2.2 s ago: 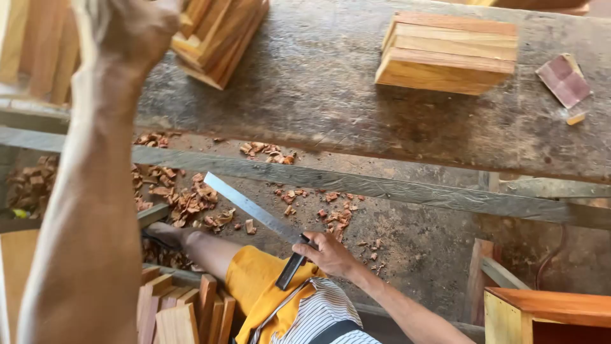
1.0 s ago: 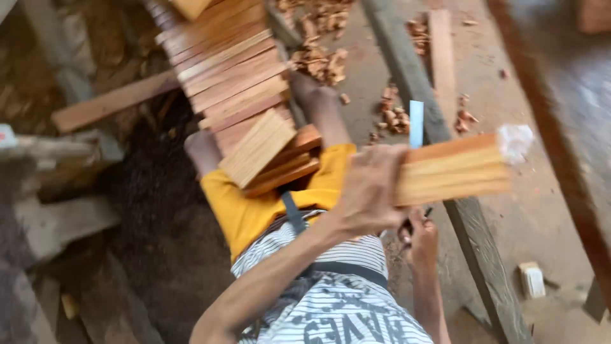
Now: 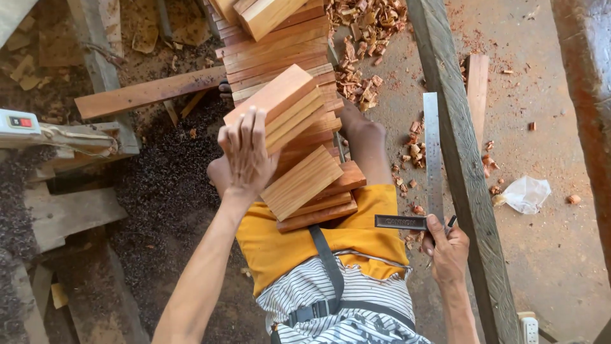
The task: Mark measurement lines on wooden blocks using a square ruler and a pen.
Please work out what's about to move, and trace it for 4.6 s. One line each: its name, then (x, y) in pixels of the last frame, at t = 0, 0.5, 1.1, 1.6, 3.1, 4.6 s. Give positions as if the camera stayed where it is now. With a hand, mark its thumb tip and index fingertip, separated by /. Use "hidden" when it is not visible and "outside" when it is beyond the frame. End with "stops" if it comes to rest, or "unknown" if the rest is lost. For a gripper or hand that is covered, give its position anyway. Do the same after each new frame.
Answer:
steel try square with black handle: (433, 182) (421, 171) (421, 172) (425, 174) (423, 169) (435, 171)
silver pen with black cap: (449, 226) (439, 221) (438, 223) (438, 223) (437, 218) (445, 220)
small stack of wooden blocks: (277, 111) (293, 118) (296, 115) (309, 131) (291, 123) (328, 125)
light tan wooden block: (302, 183) (302, 183) (302, 183) (302, 183) (302, 183) (321, 181)
left hand: (277, 147)/(260, 113) (289, 151)/(273, 121) (296, 135)/(268, 94) (303, 149)/(279, 119) (288, 117)/(271, 103) (321, 183)/(297, 168)
right hand: (433, 218)/(424, 226) (423, 216)/(417, 230) (422, 216)/(419, 228) (421, 218)/(420, 229) (422, 212)/(417, 223) (428, 208)/(422, 219)

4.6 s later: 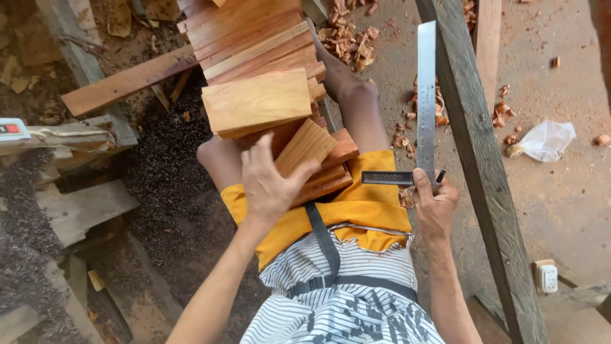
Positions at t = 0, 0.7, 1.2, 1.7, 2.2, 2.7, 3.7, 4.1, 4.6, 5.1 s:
steel try square with black handle: (426, 129) (430, 120) (325, 77) (362, 86) (268, 79) (266, 76) (265, 76) (265, 76) (264, 77) (255, 78)
silver pen with black cap: (438, 182) (443, 175) (318, 147) (380, 140) (318, 130) (319, 129) (318, 128) (319, 129) (321, 130) (318, 89)
light tan wooden block: (302, 153) (267, 94) (264, 97) (268, 104) (261, 103) (262, 105) (261, 105) (261, 104) (259, 107) (246, 113)
left hand: (301, 155)/(276, 141) (266, 97)/(254, 50) (271, 96)/(260, 74) (279, 105)/(253, 65) (293, 156)/(277, 93) (286, 153)/(288, 117) (285, 152)/(288, 117) (285, 154)/(287, 117) (283, 152)/(285, 116) (278, 153)/(279, 118)
right hand: (419, 171)/(414, 183) (421, 166)/(414, 178) (327, 115)/(311, 111) (360, 131)/(349, 133) (292, 129)/(290, 134) (294, 124)/(293, 137) (295, 124)/(295, 139) (293, 125)/(291, 138) (296, 121)/(295, 133) (294, 76)/(295, 74)

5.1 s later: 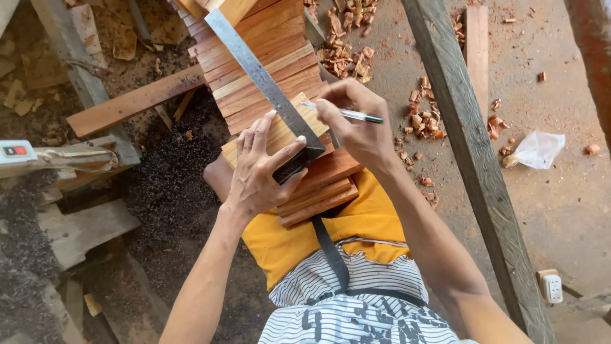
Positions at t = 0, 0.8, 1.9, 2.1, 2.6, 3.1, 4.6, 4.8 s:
steel try square with black handle: (280, 103) (279, 103) (329, 113) (356, 99) (342, 158) (314, 133) (312, 161) (309, 154)
silver pen with black cap: (344, 113) (373, 154) (381, 165) (406, 166) (381, 167) (352, 129) (376, 142) (371, 146)
light tan wooden block: (275, 138) (274, 139) (287, 139) (289, 138) (292, 142) (295, 156) (281, 162) (278, 159)
left hand: (303, 173)/(304, 140) (303, 175)/(303, 142) (302, 168)/(285, 114) (288, 166)/(280, 125) (305, 164)/(294, 123) (284, 148)/(280, 118) (280, 152)/(265, 141) (282, 155)/(265, 139)
right hand: (322, 102)/(321, 99) (347, 144)/(359, 156) (357, 163)/(355, 170) (374, 159)/(370, 157) (353, 162)/(351, 152) (329, 129)/(333, 120) (378, 120)/(357, 125) (366, 131)/(356, 132)

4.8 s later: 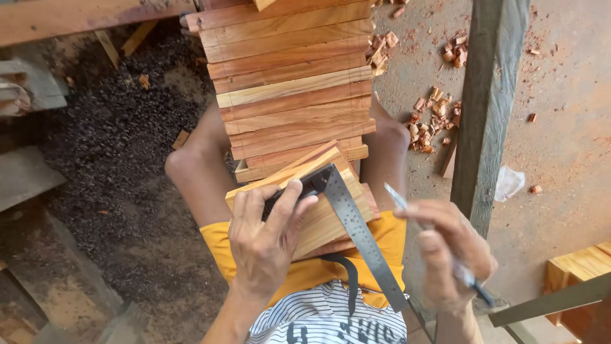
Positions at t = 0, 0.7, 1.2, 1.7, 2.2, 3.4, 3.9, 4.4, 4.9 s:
steel try square with black handle: (351, 218) (344, 206) (343, 207) (343, 208) (346, 217) (347, 240) (350, 235) (359, 250) (360, 253)
silver pen with black cap: (441, 248) (396, 231) (394, 230) (389, 227) (427, 278) (404, 298) (407, 293) (442, 275) (442, 293)
light tan wooden block: (307, 210) (300, 201) (299, 200) (298, 201) (297, 207) (304, 224) (305, 217) (308, 221) (307, 222)
left hand: (311, 201)/(295, 179) (310, 205)/(300, 176) (310, 204)/(298, 176) (310, 205)/(300, 177) (309, 205)/(297, 180) (308, 244)/(307, 221) stops
right hand: (442, 231)/(418, 210) (369, 211)/(375, 199) (364, 210)/(371, 199) (362, 207)/(365, 192) (392, 248)/(387, 242) (377, 271)/(368, 272) (378, 265)/(367, 264) (450, 256)/(422, 235) (405, 248)/(400, 247)

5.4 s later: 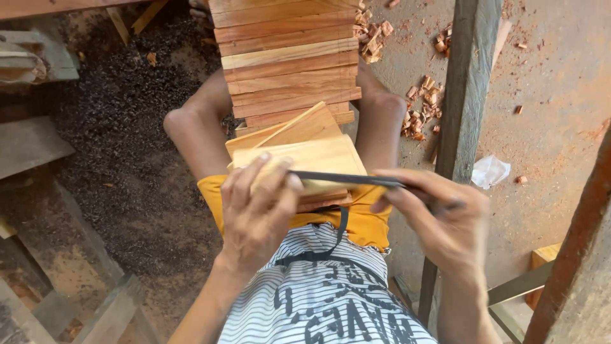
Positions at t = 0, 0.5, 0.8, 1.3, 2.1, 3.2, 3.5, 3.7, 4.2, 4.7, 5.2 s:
steel try square with black handle: (351, 179) (461, 143) (410, 130) (306, 129) (285, 120) (283, 122) (285, 112) (385, 129) (332, 200) (318, 168) (310, 159)
silver pen with black cap: (441, 206) (482, 224) (459, 213) (368, 185) (335, 180) (363, 173) (336, 164) (415, 185) (384, 213) (361, 180) (376, 177)
light tan wooden block: (298, 164) (292, 171) (293, 149) (278, 157) (271, 157) (268, 160) (272, 155) (272, 156) (282, 152) (274, 159) (274, 153)
left hand: (288, 192)/(292, 175) (287, 182)/(232, 154) (345, 163)/(292, 110) (309, 195)/(292, 148) (306, 188)/(307, 158) (305, 192)/(307, 165) (293, 199)/(302, 161) (269, 198)/(275, 164) (304, 201)/(299, 174) (273, 153)/(264, 138) (278, 156)/(265, 137)
right hand: (392, 187)/(386, 169) (454, 202)/(479, 186) (436, 199)/(448, 185) (351, 185)/(351, 180) (323, 170)/(315, 168) (352, 165)/(347, 163) (327, 167)/(329, 166) (388, 176)/(397, 154) (352, 204)/(352, 193) (339, 175)/(344, 158) (355, 157)/(351, 150)

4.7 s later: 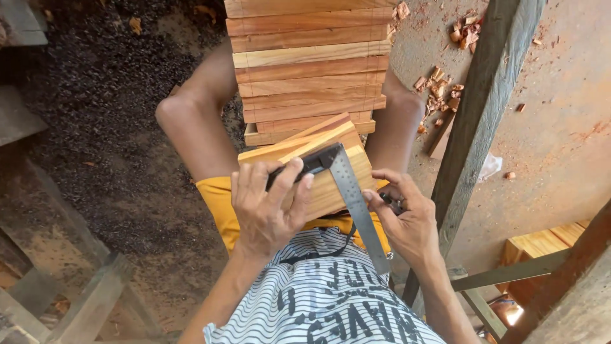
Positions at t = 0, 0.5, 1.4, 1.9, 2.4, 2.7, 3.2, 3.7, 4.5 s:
steel try square with black handle: (350, 191) (348, 188) (346, 186) (347, 187) (348, 186) (352, 196) (480, 245) (363, 151) (320, 137)
silver pen with black cap: (391, 204) (414, 209) (393, 206) (391, 204) (392, 204) (410, 254) (479, 323) (413, 226) (377, 210)
light tan wooden block: (307, 183) (308, 177) (306, 175) (306, 175) (308, 174) (311, 186) (327, 203) (340, 224) (321, 199)
left hand: (305, 176)/(298, 160) (310, 178)/(300, 159) (308, 178)/(299, 158) (308, 177)/(299, 157) (309, 176)/(300, 156) (310, 180)/(299, 161) (366, 267)/(377, 242) (340, 254)/(345, 222) (328, 238)/(349, 223)
right hand: (368, 196)/(374, 176) (393, 185)/(386, 172) (365, 187)/(371, 177) (364, 186)/(370, 174) (364, 183)/(370, 170) (387, 229)/(389, 218) (447, 288)/(440, 269) (387, 237)/(379, 236) (354, 219)/(344, 214)

